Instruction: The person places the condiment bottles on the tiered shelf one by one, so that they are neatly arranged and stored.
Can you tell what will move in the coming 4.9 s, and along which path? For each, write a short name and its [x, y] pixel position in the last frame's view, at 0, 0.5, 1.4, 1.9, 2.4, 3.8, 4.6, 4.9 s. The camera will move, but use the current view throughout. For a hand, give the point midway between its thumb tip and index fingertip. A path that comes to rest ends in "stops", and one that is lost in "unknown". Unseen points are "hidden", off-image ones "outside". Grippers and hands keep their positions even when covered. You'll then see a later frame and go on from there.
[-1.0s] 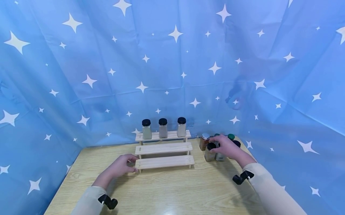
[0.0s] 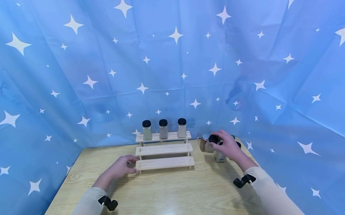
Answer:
black-lidded jar of dark brown spice: [211, 144] [205, 143] [186, 143] [175, 142] [165, 142] [149, 144] stops
right hand: [214, 139] [208, 138] [187, 139] [176, 137] [166, 137] [149, 139] stops

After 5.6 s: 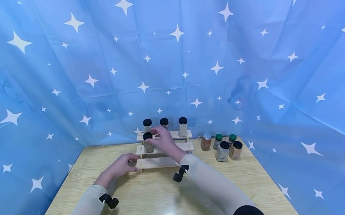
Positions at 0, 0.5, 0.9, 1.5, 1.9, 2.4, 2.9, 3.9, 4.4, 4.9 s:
right hand: [151, 136] [164, 141] [181, 142] [207, 141] [220, 142] [227, 142] [227, 143] [226, 144] [225, 141] [220, 142]

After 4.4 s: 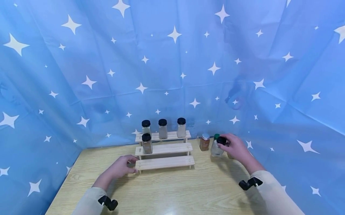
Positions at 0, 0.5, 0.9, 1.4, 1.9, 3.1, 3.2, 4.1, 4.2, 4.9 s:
black-lidded jar of pale seasoning: [218, 147] [214, 148] [208, 148] [198, 145] [189, 144] [171, 142] [170, 142] [164, 142] stops
right hand: [223, 141] [218, 142] [211, 142] [201, 139] [192, 137] [172, 137] [171, 137] [165, 136] stops

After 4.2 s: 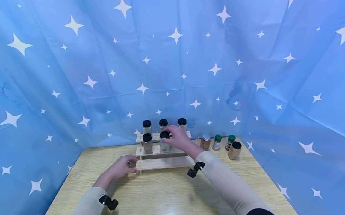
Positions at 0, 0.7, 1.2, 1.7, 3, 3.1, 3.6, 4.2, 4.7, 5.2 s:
right hand: [166, 136] [166, 136] [166, 135] [178, 137] [232, 139] [233, 139] [236, 142] stops

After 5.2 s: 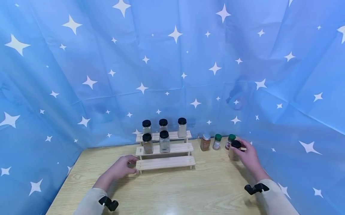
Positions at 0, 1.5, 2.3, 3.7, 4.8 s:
black-lidded jar of tan spice: [234, 150] [206, 141] [191, 140] [184, 141] [184, 141]
right hand: [238, 143] [209, 135] [193, 134] [185, 136] [191, 137]

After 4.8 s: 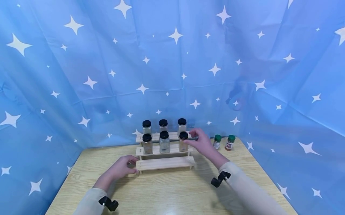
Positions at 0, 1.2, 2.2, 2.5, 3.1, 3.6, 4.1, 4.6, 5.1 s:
silver-lidded jar of reddish spice: [205, 142] [205, 142] [205, 143] [204, 141] [204, 142] [205, 143] [202, 147] [192, 152] [179, 153]
right hand: [191, 137] [209, 135] [208, 138] [207, 137] [208, 140] [207, 139] [204, 142] [194, 147] [180, 149]

